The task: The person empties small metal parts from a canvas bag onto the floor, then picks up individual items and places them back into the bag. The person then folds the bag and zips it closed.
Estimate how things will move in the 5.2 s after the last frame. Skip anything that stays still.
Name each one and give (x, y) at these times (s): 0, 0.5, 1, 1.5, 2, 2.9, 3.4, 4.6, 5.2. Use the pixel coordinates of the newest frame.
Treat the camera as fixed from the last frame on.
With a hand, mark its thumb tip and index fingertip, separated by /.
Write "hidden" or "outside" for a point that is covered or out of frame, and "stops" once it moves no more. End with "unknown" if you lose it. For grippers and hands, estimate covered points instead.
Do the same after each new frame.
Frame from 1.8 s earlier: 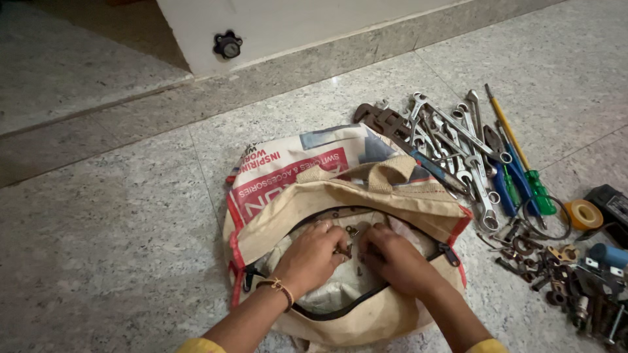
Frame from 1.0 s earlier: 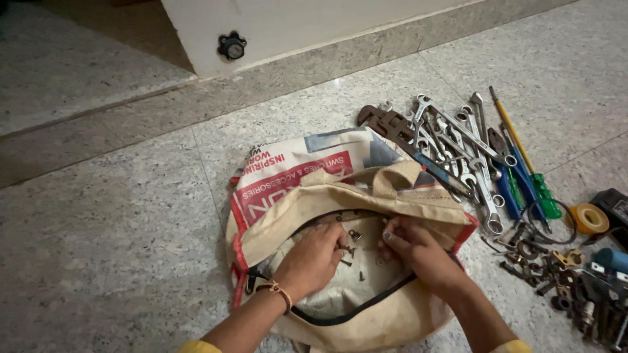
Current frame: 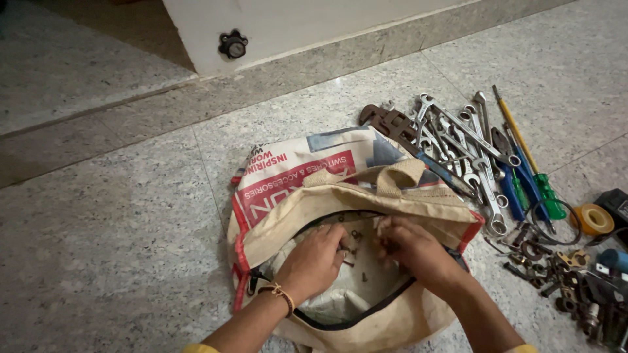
handful of small screws and nuts: (347, 251) (343, 251) (345, 246) (340, 247) (348, 242) (387, 237) (476, 263) (588, 257) (608, 260)
left hand: (343, 255)/(341, 241) (335, 248)/(339, 239) (337, 251)/(340, 238) (336, 245)/(339, 236) (336, 246)/(339, 238) (377, 230)/(374, 228) (467, 231)/(497, 237) (585, 236)/(593, 249) (604, 239)/(613, 253)
right hand: (389, 239)/(377, 236) (366, 249)/(363, 240) (356, 251)/(363, 241) (367, 240)/(363, 236) (361, 248)/(359, 248) (414, 214)/(386, 222) (519, 268)/(497, 236) outside outside

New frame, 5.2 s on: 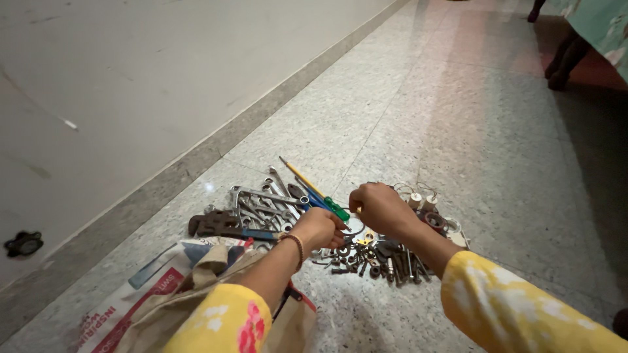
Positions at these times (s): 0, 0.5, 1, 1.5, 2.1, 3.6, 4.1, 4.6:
handful of small screws and nuts: (342, 232) (340, 218) (345, 210) (346, 210) (347, 209) hidden hidden hidden
left hand: (332, 223)/(343, 226) (334, 216)/(342, 217) (338, 212)/(343, 203) (341, 212)/(350, 203) (339, 209)/(353, 202) (310, 228)/(309, 225) (232, 296)/(228, 298) outside/(197, 332)
right hand: (359, 210)/(354, 209) (347, 222)/(339, 219) (354, 219)/(352, 218) (352, 218)/(350, 213) (354, 219)/(355, 219) (348, 234)/(344, 232) (258, 308)/(252, 301) (235, 346)/(238, 339)

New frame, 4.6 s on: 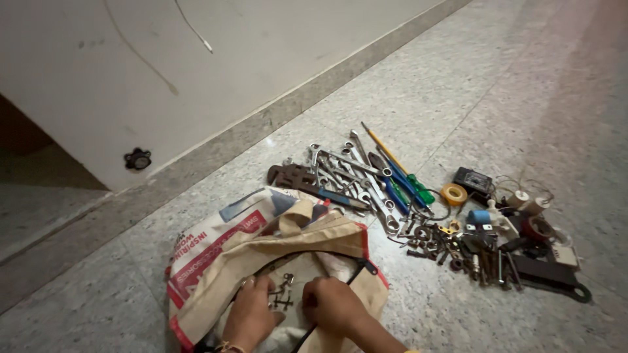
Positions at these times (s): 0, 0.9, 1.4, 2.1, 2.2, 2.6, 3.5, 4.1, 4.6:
handful of dark bolts and screws: (281, 303) (282, 301) (281, 302) (286, 298) (286, 297) (283, 296) (289, 283) (313, 275) (333, 250)
left hand: (281, 317)/(271, 288) (277, 305)/(272, 291) (290, 314)/(277, 293) (287, 305)/(281, 298) (287, 302)/(280, 297) (283, 297)/(278, 295) (289, 282)/(290, 281) (311, 277)/(313, 275) (324, 255)/(320, 246)
right hand: (307, 312)/(310, 306) (307, 308)/(309, 301) (308, 307)/(309, 300) (308, 305)/(309, 298) (307, 302)/(309, 296) (306, 302)/(308, 297) (308, 301)/(305, 296) (320, 272)/(318, 268) (341, 247)/(341, 252)

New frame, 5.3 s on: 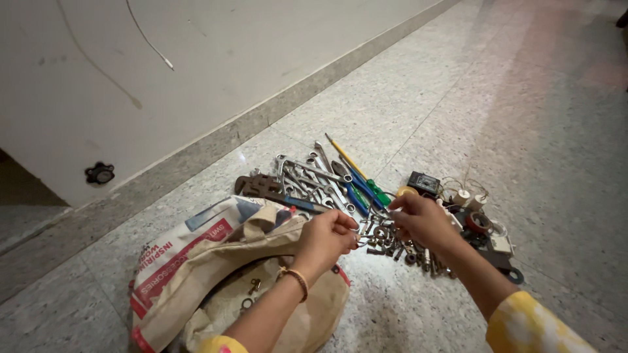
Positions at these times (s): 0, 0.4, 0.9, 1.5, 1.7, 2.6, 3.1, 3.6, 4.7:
handful of dark bolts and screws: (355, 233) (364, 231) (365, 223) (362, 227) (359, 229) hidden hidden hidden hidden
left hand: (354, 235)/(352, 229) (362, 227)/(359, 222) (364, 226)/(360, 220) (362, 229)/(357, 224) (359, 229)/(355, 224) (273, 266)/(270, 258) (254, 311)/(251, 279) (256, 308)/(251, 290) (254, 298)/(252, 292)
right hand: (391, 213)/(389, 213) (372, 238)/(372, 241) (397, 225)/(396, 220) (408, 223)/(402, 214) (407, 226)/(401, 217) (317, 270)/(310, 264) (285, 297)/(284, 290) stops

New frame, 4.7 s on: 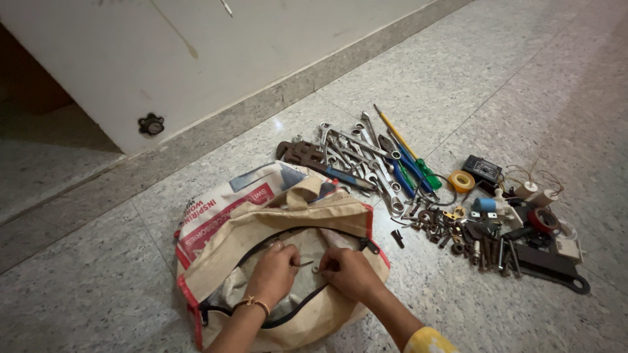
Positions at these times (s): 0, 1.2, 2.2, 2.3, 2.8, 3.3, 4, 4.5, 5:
handful of metal rings, clips and nails: (296, 264) (286, 260) (304, 257) (308, 257) (320, 258) (351, 231) (507, 246) (479, 243) (477, 236)
left hand: (296, 270)/(294, 264) (284, 245)/(288, 242) (301, 240)/(304, 241) (305, 238)/(307, 238) (316, 245)/(320, 245) (344, 212)/(351, 210) (489, 239)/(495, 246) (467, 240)/(467, 240) (460, 236)/(459, 237)
right hand: (326, 275)/(324, 268) (327, 277)/(325, 269) (324, 276)/(322, 254) (320, 275)/(321, 246) (323, 268)/(327, 252) (359, 232)/(353, 216) (514, 250)/(497, 244) (487, 262)/(472, 250) (493, 262)/(482, 240)

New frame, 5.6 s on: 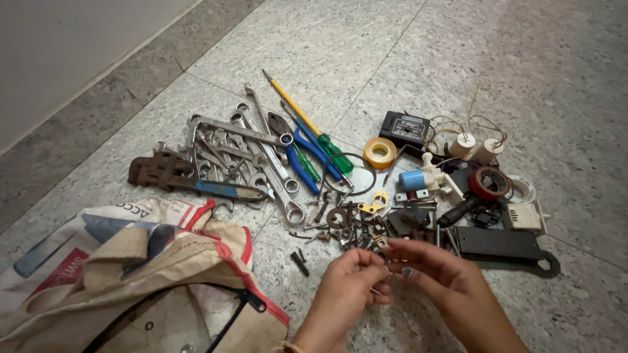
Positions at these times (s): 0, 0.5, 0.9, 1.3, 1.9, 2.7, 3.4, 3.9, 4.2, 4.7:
beige canvas bag with red trim: (139, 286) (139, 286) (139, 286) (139, 286) (139, 286) (139, 286) (180, 281) (189, 265) (200, 257) (202, 254)
handful of metal rings, clips and nails: (383, 272) (374, 258) (370, 255) (368, 246) (371, 247) hidden hidden hidden hidden hidden
left hand: (381, 265)/(384, 267) (362, 256)/(374, 249) (360, 257)/(367, 231) (362, 252)/(368, 224) (350, 240)/(363, 224) (353, 205)/(380, 205) outside (2, 323)/outside outside outside
right hand: (404, 272)/(391, 239) (402, 282)/(390, 242) (403, 281)/(390, 243) (401, 280)/(387, 251) (402, 280)/(387, 249) (404, 257)/(392, 242) (265, 310)/(262, 289) (166, 338)/(167, 313) (195, 328)/(189, 306) (174, 326)/(166, 303)

